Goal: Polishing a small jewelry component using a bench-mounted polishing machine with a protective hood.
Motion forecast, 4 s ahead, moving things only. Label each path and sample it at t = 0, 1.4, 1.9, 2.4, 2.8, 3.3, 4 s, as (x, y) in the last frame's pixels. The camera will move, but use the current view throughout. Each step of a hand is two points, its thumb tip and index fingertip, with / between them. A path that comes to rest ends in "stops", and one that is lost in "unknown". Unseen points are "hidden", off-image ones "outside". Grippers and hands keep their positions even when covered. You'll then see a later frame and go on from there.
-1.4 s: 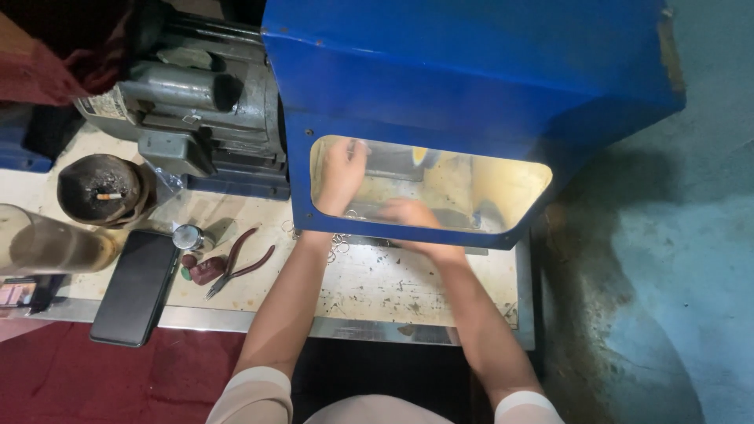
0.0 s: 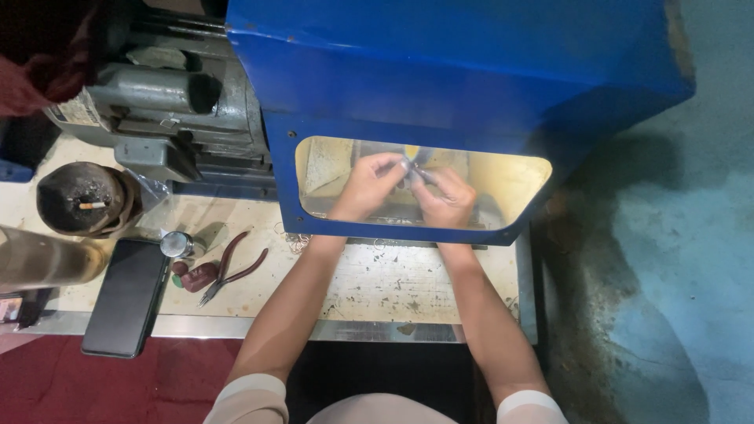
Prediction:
small silver ring: (411, 167) (405, 160) (419, 173) (422, 170) (415, 171) (412, 177) (409, 190)
left hand: (411, 163)/(418, 157) (404, 160)/(401, 149) (421, 176)/(429, 176) (422, 170)/(430, 165) (417, 176)/(429, 174) (414, 180)/(428, 179) (400, 187)/(409, 194)
right hand: (410, 171)/(408, 172) (402, 168)/(405, 165) (416, 177)/(419, 176) (419, 166)/(422, 181) (412, 175)/(416, 179) (409, 181)/(414, 179) (408, 194)/(409, 194)

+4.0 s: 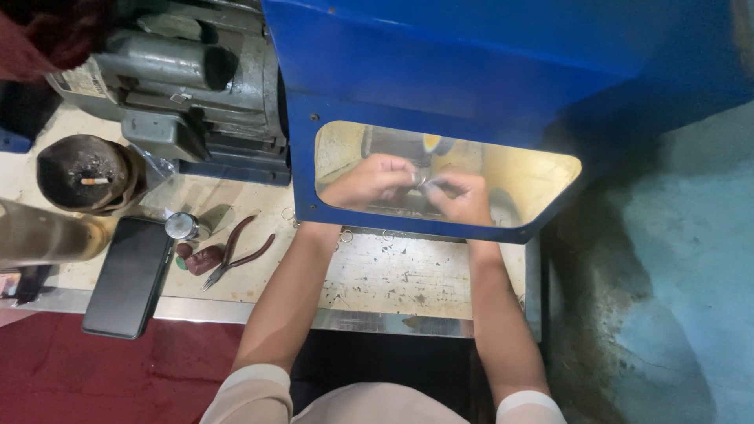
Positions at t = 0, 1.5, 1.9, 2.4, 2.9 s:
small silver ring: (422, 180) (406, 296) (407, 272) (405, 238) (417, 151)
left hand: (414, 177)/(422, 184) (403, 294)/(404, 308) (403, 272)/(413, 285) (401, 226)/(405, 233) (416, 157)/(416, 149)
right hand: (421, 184)/(422, 184) (413, 288)/(402, 288) (407, 267)/(409, 269) (400, 218)/(406, 224) (420, 156)/(424, 156)

